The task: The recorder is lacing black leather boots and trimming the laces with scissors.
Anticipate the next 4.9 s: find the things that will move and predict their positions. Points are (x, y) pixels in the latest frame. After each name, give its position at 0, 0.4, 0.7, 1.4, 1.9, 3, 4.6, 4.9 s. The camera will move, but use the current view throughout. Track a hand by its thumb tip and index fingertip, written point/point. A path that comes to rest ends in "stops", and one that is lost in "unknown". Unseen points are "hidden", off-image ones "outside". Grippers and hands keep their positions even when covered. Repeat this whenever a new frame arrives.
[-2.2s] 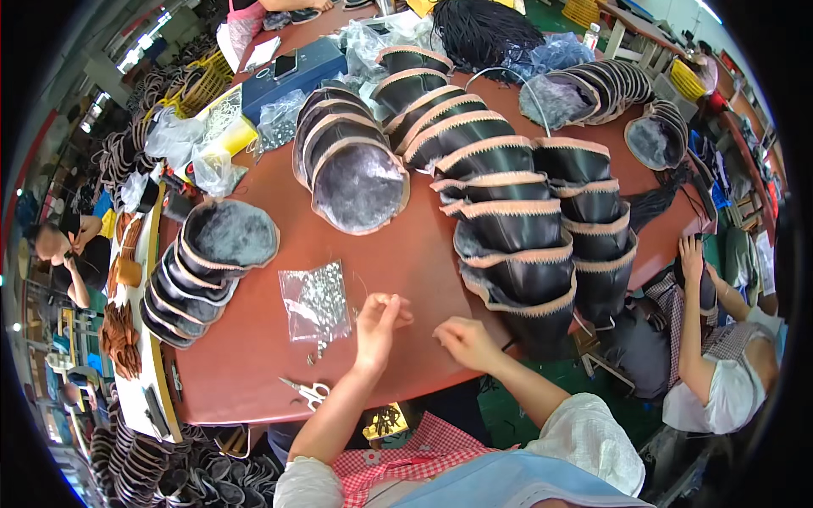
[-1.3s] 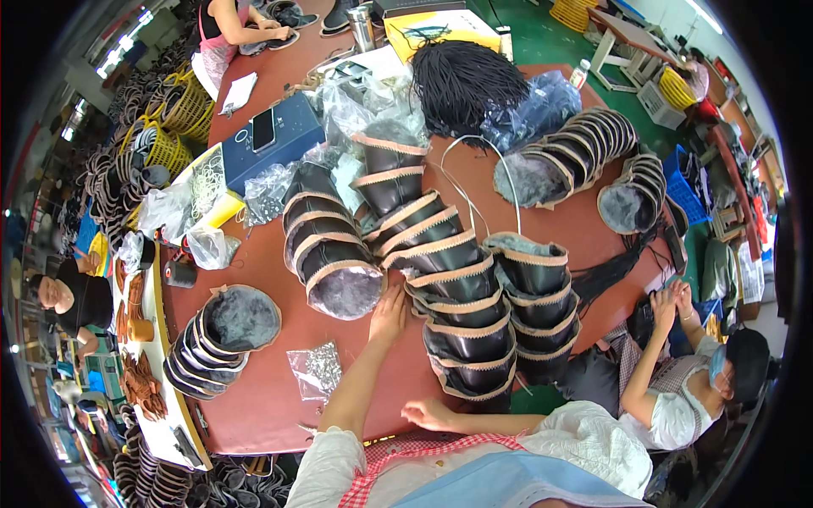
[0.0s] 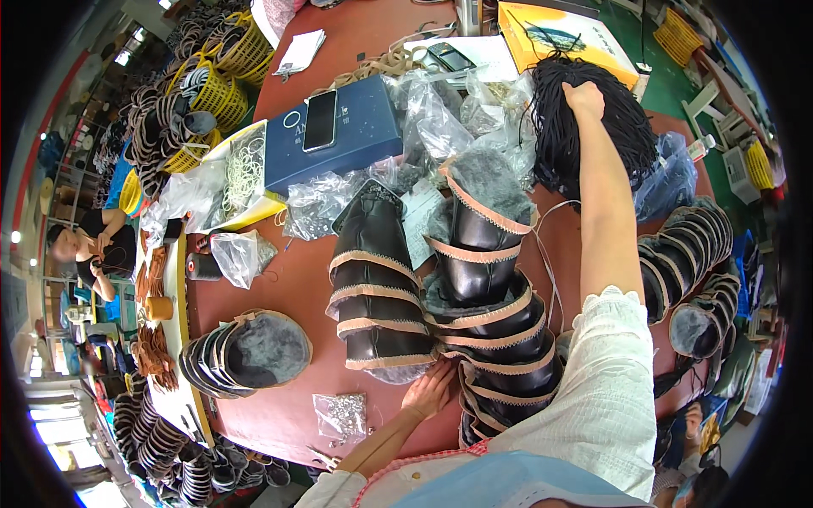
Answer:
bundle of black laces: (587, 127) (585, 128) (589, 125) (588, 130) (592, 130) (580, 131) outside outside
right hand: (563, 85)/(582, 92) (583, 88)/(590, 93) (556, 108)/(563, 117) (566, 84)/(579, 104) (589, 87)/(583, 95) (594, 95)/(580, 68) outside/(123, 503) outside/(129, 498)

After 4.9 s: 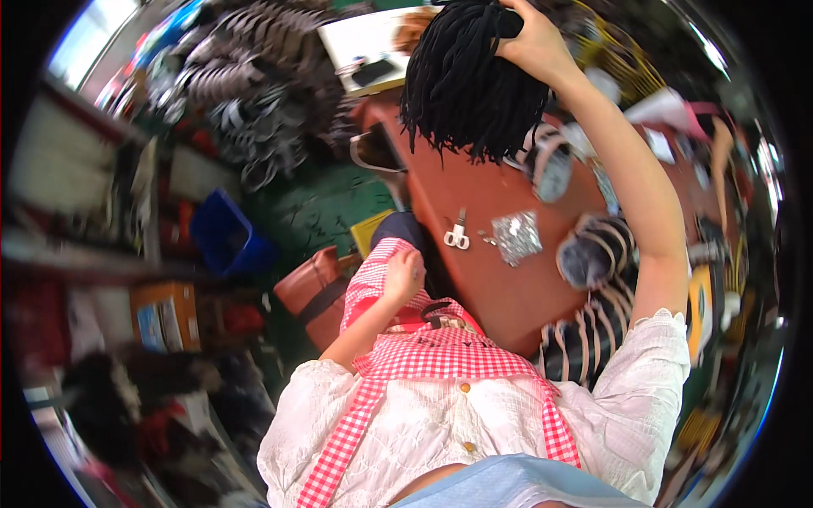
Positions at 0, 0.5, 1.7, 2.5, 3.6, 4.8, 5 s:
bundle of black laces: (473, 79) (280, 157) (306, 170) (349, 161) (390, 226) (404, 239) (404, 233)
left hand: (421, 272)/(419, 255) (399, 277)/(397, 272) (398, 270)/(397, 265) (348, 166)/(349, 155) (388, 199)/(400, 187) (393, 181)/(422, 173) (410, 175)/(441, 165)
right hand: (486, 43)/(508, 6) (287, 140)/(285, 115) (305, 155)/(293, 139) (356, 142)/(345, 109) (444, 217)/(442, 207) (454, 176)/(444, 173) (440, 203)/(411, 214)

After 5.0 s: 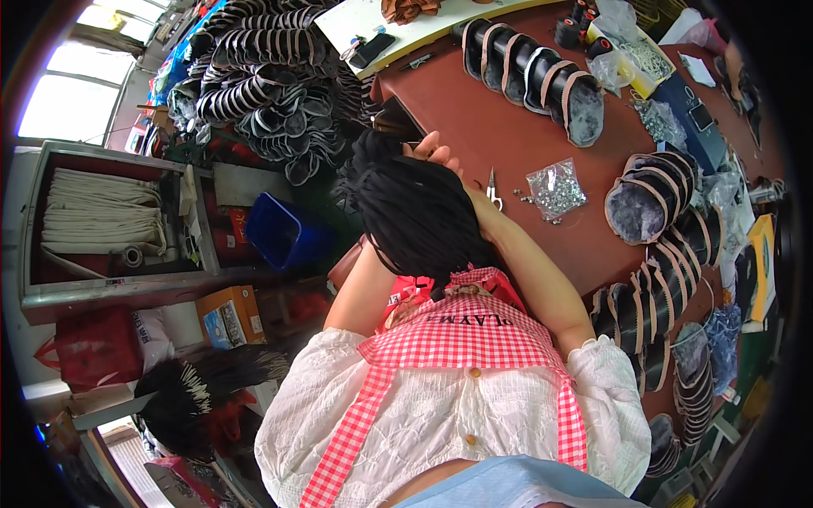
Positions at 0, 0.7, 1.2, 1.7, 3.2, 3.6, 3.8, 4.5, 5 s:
bundle of black laces: (409, 210) (417, 219) (503, 196) (550, 195) (566, 135) (557, 131) stops
black leather boot upper: (635, 210) (635, 210) (635, 210) (635, 210) (635, 210) (635, 210) (635, 210) (645, 239) (556, 242)
short stack of fur-lined boot uppers: (531, 76) (531, 76) (531, 76) (531, 76) (527, 68) (521, 55) stops
left hand: (397, 150)/(430, 131) (406, 139)/(446, 130) (458, 114)/(444, 118) (489, 154)/(483, 132) (559, 84)/(581, 66) (547, 124)/(543, 111) (509, 167)/(501, 157) (408, 218)/(410, 217) (369, 166)/(384, 173)
right hand: (448, 169)/(427, 185) (470, 289)/(412, 288) (544, 251)/(513, 243) (610, 238)/(592, 214) (571, 129)/(589, 142) (595, 153)/(605, 154) (631, 198)/(638, 200) (622, 244)/(627, 242) (559, 259)/(580, 250)

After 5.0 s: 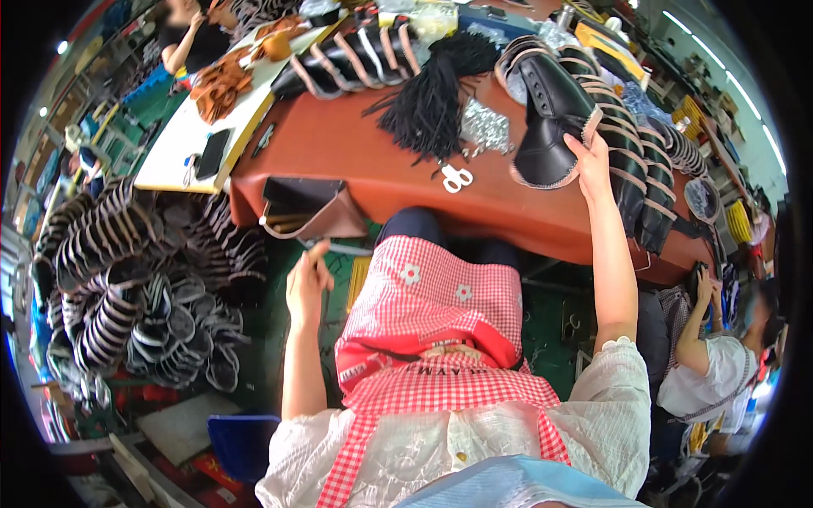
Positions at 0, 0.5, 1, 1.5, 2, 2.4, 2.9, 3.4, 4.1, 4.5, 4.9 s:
black leather boot upper: (554, 124) (412, 242) (426, 254) (430, 253) stops
single black lace: (323, 244) (355, 171) (459, 192) (438, 211) (474, 266) (452, 260) (450, 246) stops
left hand: (309, 252)/(331, 249) (365, 188)/(362, 179) (458, 191)/(456, 191) (430, 215)/(430, 218) (414, 288)/(425, 274) (431, 255)/(435, 248) (439, 247)/(441, 241) stops
right hand: (566, 137)/(566, 118) (443, 253)/(440, 231) (452, 273)/(444, 273) (452, 213)/(449, 198) (491, 226)/(485, 222) (475, 237)/(472, 233) (460, 243)/(462, 240) (454, 252)/(458, 250) (452, 249)/(456, 247) stops

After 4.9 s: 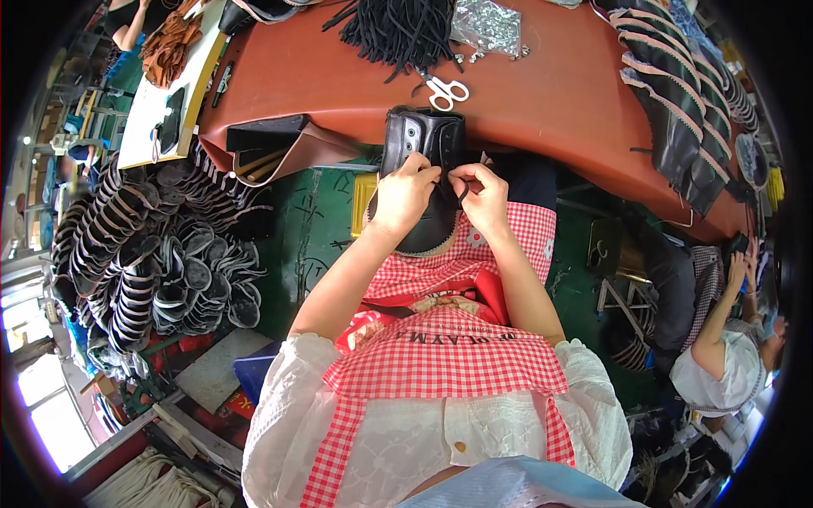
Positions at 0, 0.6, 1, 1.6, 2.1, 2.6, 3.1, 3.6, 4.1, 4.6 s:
black leather boot upper: (423, 184) (422, 183) (415, 183) (413, 185) (387, 197) (383, 182) (411, 184) (413, 182) (403, 180) (412, 178)
single black lace: (447, 182) (448, 181) (382, 173) (367, 178) (340, 163) (362, 201) (405, 178) (409, 177) (410, 180) (380, 220)
left hand: (432, 182)/(437, 173) (436, 184)/(434, 176) (326, 179)/(324, 171) (320, 183)/(318, 175) (323, 158)/(326, 147) (330, 155)/(335, 142) (403, 167)/(401, 162) (409, 174)/(406, 161) (396, 194)/(404, 175) (381, 264)/(386, 256)
right hand: (452, 179)/(453, 173) (459, 177)/(458, 173) (453, 182)/(456, 178) (420, 156)/(424, 162) (356, 177)/(366, 180) (398, 252)/(400, 244) (432, 170)/(436, 167) (421, 178)/(425, 178) (414, 212)/(418, 212) (425, 200)/(433, 193)

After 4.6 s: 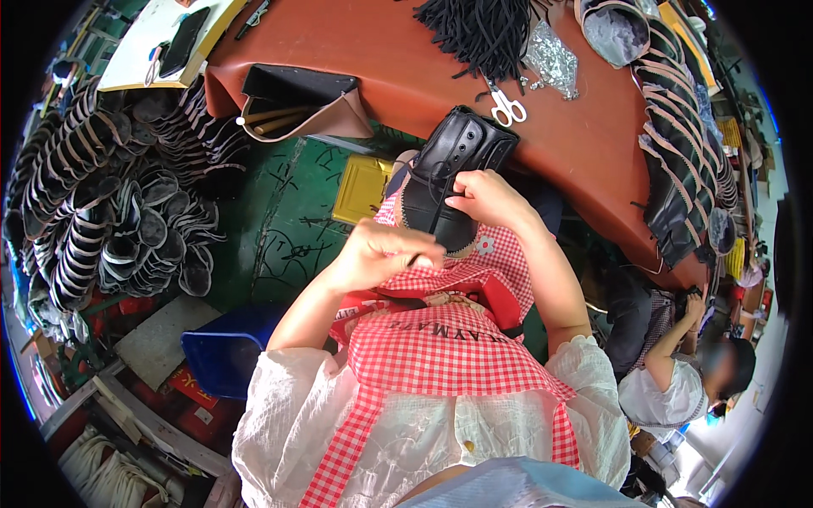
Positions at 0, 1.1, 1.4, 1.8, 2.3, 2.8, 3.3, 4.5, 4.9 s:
black leather boot upper: (451, 178) (463, 186) stops
single black lace: (436, 216) (512, 112) (592, 100) (470, 150) (470, 175) (471, 176) (451, 171) (477, 176) (480, 175)
left hand: (429, 261)/(433, 254) (497, 108)/(498, 94) (478, 127)/(472, 107) (429, 105)/(437, 101) (366, 112)/(379, 115) (261, 107)/(279, 103) (374, 143)/(364, 148) (468, 170)/(469, 167) (466, 166)/(467, 162)
right hand: (453, 201)/(460, 197) (532, 81)/(522, 69) unknown

